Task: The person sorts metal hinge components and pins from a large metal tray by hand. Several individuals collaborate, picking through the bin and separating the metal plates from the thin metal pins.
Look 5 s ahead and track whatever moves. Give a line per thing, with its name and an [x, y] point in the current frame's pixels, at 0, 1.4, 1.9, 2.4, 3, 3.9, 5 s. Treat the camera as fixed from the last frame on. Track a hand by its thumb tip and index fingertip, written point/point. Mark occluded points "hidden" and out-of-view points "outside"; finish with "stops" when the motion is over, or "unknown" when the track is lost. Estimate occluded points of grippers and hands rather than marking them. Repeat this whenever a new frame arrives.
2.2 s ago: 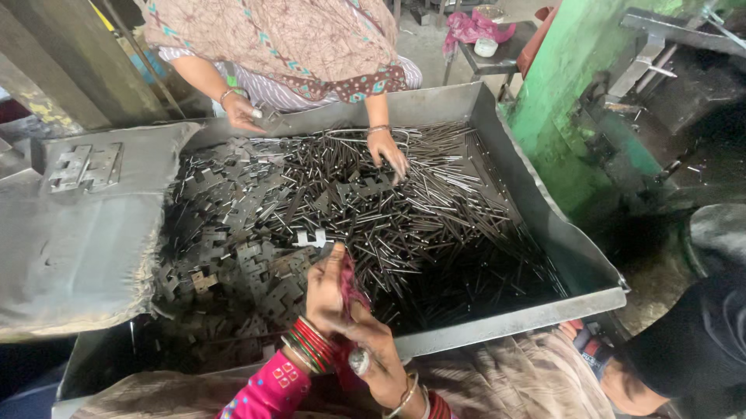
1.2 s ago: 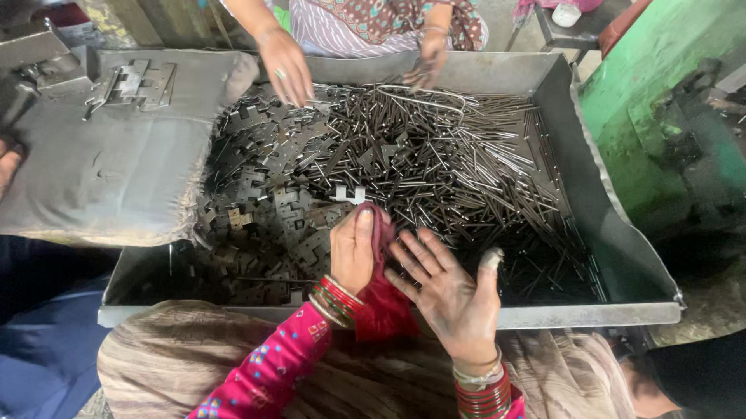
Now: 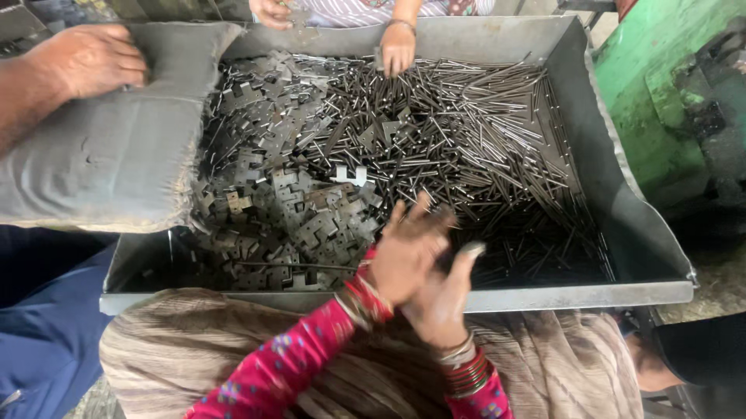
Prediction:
red cloth rag: [425, 239] [436, 271] [441, 250] [443, 261] [435, 271] [446, 255] [408, 250]
left hand: [441, 248]/[451, 214] [468, 306]/[479, 262] [453, 272]/[460, 234] [441, 260]/[449, 231] [417, 247]/[421, 226] [434, 250]/[448, 241] [408, 214]/[416, 232]
right hand: [480, 250]/[410, 228] [549, 257]/[484, 204] [548, 257]/[480, 201] [557, 262]/[481, 203] [389, 322]/[415, 232] [492, 256]/[437, 246] [476, 255]/[442, 299]

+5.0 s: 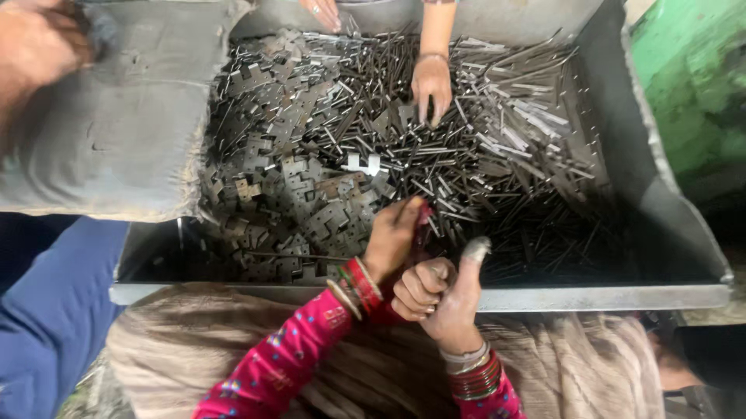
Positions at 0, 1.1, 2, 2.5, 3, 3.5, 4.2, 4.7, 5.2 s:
red cloth rag: [414, 239] [472, 231] [444, 267] [477, 255] [375, 272] [342, 275] [382, 276] stops
left hand: [414, 201]/[422, 219] [442, 255]/[471, 231] [431, 261]/[446, 213] [454, 272]/[480, 247] [355, 214]/[368, 214] [282, 215]/[307, 230] [320, 212]/[342, 217] [339, 214]/[354, 214] [348, 224]/[365, 226]
right hand: [486, 246]/[449, 291] [501, 214]/[472, 202] [470, 233]/[450, 245] [514, 218]/[485, 210] [382, 290]/[353, 256] [378, 326]/[369, 309] [343, 356]/[340, 344] [331, 354]/[330, 341] [334, 343]/[336, 332]

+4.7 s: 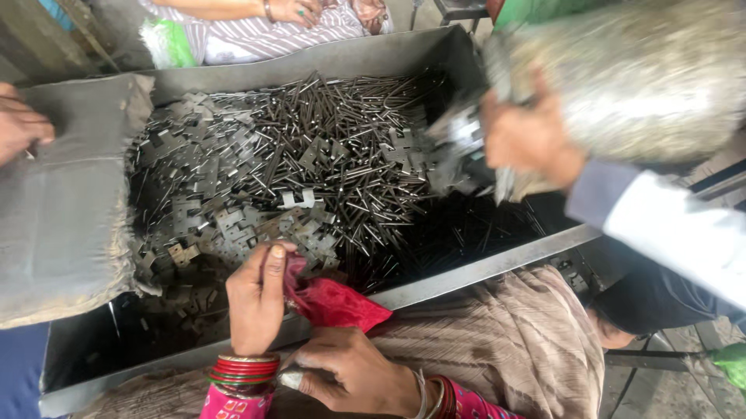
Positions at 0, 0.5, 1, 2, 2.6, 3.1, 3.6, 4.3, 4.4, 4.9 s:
red cloth rag: [329, 299] [329, 299] [354, 313] hidden [367, 336] [367, 336] hidden hidden hidden hidden
notched metal hinge plate: hidden hidden hidden hidden [397, 250] [443, 224] [339, 239] [295, 263] [239, 238] outside
notched metal hinge plate: hidden hidden hidden hidden hidden hidden [253, 251] [293, 260] [240, 234] outside
thin metal hinge pin: hidden hidden hidden hidden hidden hidden hidden [269, 281] [218, 280] outside
left hand: [274, 247]/[289, 246] [285, 254]/[302, 255] [346, 285]/[332, 268] [375, 348]/[372, 340] [351, 321]/[349, 323] [270, 257]/[260, 253] [268, 253]/[260, 255] [315, 254]/[306, 245] [273, 242]/[270, 250] [97, 198]/[39, 178]
right hand: [290, 381]/[287, 369] [292, 370]/[292, 360] [400, 252]/[392, 248] [384, 248]/[387, 235] [374, 254]/[390, 227] [491, 192]/[449, 189] [350, 245]/[354, 233] [333, 235]/[326, 242] [323, 247]/[316, 242] [353, 286]/[339, 268]

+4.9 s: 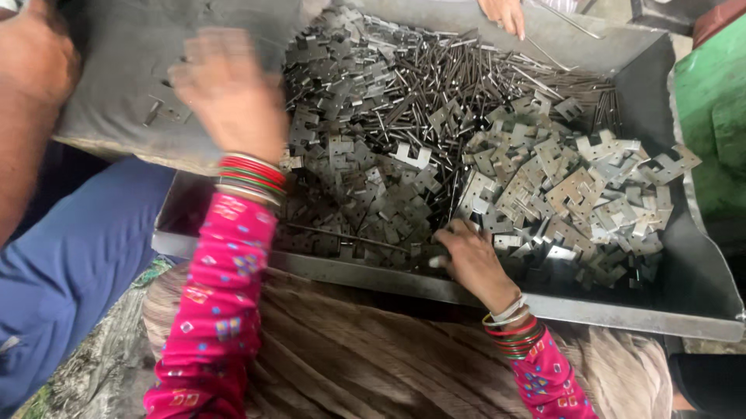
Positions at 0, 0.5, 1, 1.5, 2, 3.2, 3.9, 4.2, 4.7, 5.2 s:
notched metal hinge plate: [464, 239] [564, 233] [453, 196] [521, 185] [442, 185] [167, 95] [167, 95] [167, 95] hidden hidden
notched metal hinge plate: hidden hidden [403, 159] [383, 135] [431, 185] [147, 92] [147, 92] hidden hidden hidden
thin metal hinge pin: hidden hidden [444, 205] [470, 201] [437, 202] [136, 110] [136, 110] hidden hidden hidden
notched metal hinge plate: hidden hidden hidden hidden hidden [524, 229] [493, 237] [540, 250] [421, 141] [156, 88]
notched metal hinge plate: hidden hidden hidden hidden hidden [403, 191] [418, 167] [410, 153] [414, 142] [136, 85]
left hand: [270, 87]/[239, 51] [409, 206]/[395, 184] [399, 149]/[388, 132] [374, 137]/[374, 121] [431, 201]/[435, 181] [402, 218]/[406, 214] [377, 124]/[408, 164] [405, 145]/[411, 143] [403, 174]/[402, 159] [268, 74]/[227, 31]
right hand: [446, 262]/[440, 239] [571, 217]/[544, 203] [439, 211]/[445, 199] [497, 190]/[498, 177] [473, 202]/[450, 191] [531, 208]/[510, 204] [474, 241]/[483, 236] [572, 232]/[550, 224] [455, 228]/[458, 209] [457, 233]/[474, 196]

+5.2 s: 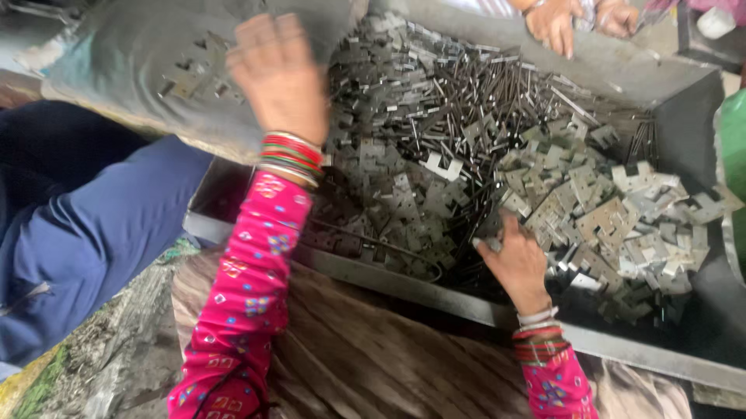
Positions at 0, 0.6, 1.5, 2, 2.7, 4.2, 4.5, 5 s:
notched metal hinge plate: hidden [578, 240] [545, 262] [649, 234] [502, 259] [249, 90] stops
notched metal hinge plate: hidden hidden [432, 181] [451, 151] [438, 163] [232, 84] stops
notched metal hinge plate: hidden hidden hidden hidden hidden [519, 233] [554, 241] [579, 237]
notched metal hinge plate: hidden hidden hidden hidden hidden hidden [401, 178] [442, 148]
left hand: [317, 69]/[285, 24] [426, 239]/[423, 232] [444, 196]/[443, 192] [442, 149]/[449, 136] [434, 157]/[436, 153] [416, 200]/[424, 196] [408, 205]/[409, 203] [436, 142]/[432, 140]
right hand: [481, 247]/[502, 211] [624, 249]/[616, 242] [527, 269]/[537, 263] [637, 274]/[652, 243] [497, 279]/[489, 259] [513, 249]/[508, 232] [540, 242]/[526, 223] [549, 234]/[557, 226]

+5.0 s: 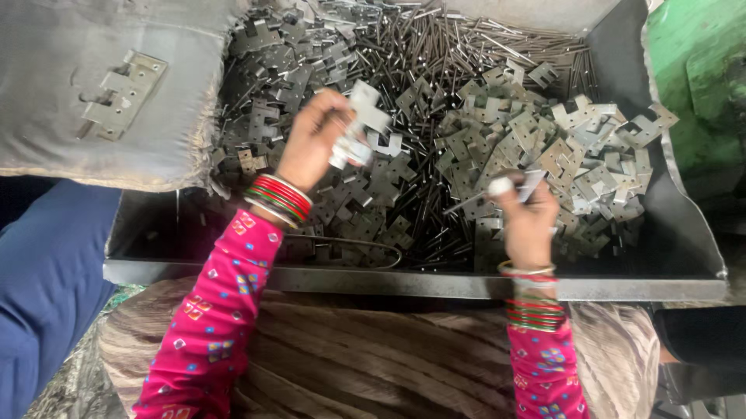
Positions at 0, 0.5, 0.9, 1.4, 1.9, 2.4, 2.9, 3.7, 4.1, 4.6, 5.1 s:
notched metal hinge plate: [522, 186] [439, 203] [134, 28] [78, 91] [78, 91] [78, 91] [78, 91] hidden hidden hidden hidden
notched metal hinge plate: [359, 123] [431, 199] [123, 29] [56, 88] [56, 88] [56, 88] [56, 88] hidden hidden hidden hidden
thin metal hinge pin: [469, 201] [437, 211] [271, 173] [43, 120] [43, 120] [43, 120] [43, 120] hidden hidden hidden hidden
notched metal hinge plate: hidden hidden [504, 200] [509, 194] [472, 192] [433, 191] [494, 206] [415, 145] [180, 28] [72, 91] [72, 91]
notched metal hinge plate: hidden hidden hidden hidden hidden [322, 156] [364, 130] [405, 143] [172, 29] [49, 85] [49, 85]
notched metal hinge plate: hidden hidden hidden hidden hidden hidden hidden hidden [496, 202] [558, 206] [443, 201]
left hand: [353, 117]/[349, 116] [431, 221]/[435, 180] [116, 75]/[112, 50] [330, 141]/[333, 134] [353, 197]/[353, 180] [339, 175]/[326, 164] [344, 105]/[357, 114] [394, 159]/[404, 141] [170, 65]/[169, 58] [344, 144]/[346, 144] [347, 176]/[362, 146]
right hand: [493, 189]/[500, 178] [457, 191]/[440, 186] [489, 209]/[502, 193] [553, 181]/[552, 168] [448, 190]/[441, 180] [442, 210]/[432, 195] [497, 188]/[488, 186] [459, 208]/[477, 181] [478, 213]/[495, 194] [606, 219]/[563, 196] [429, 205]/[443, 200]

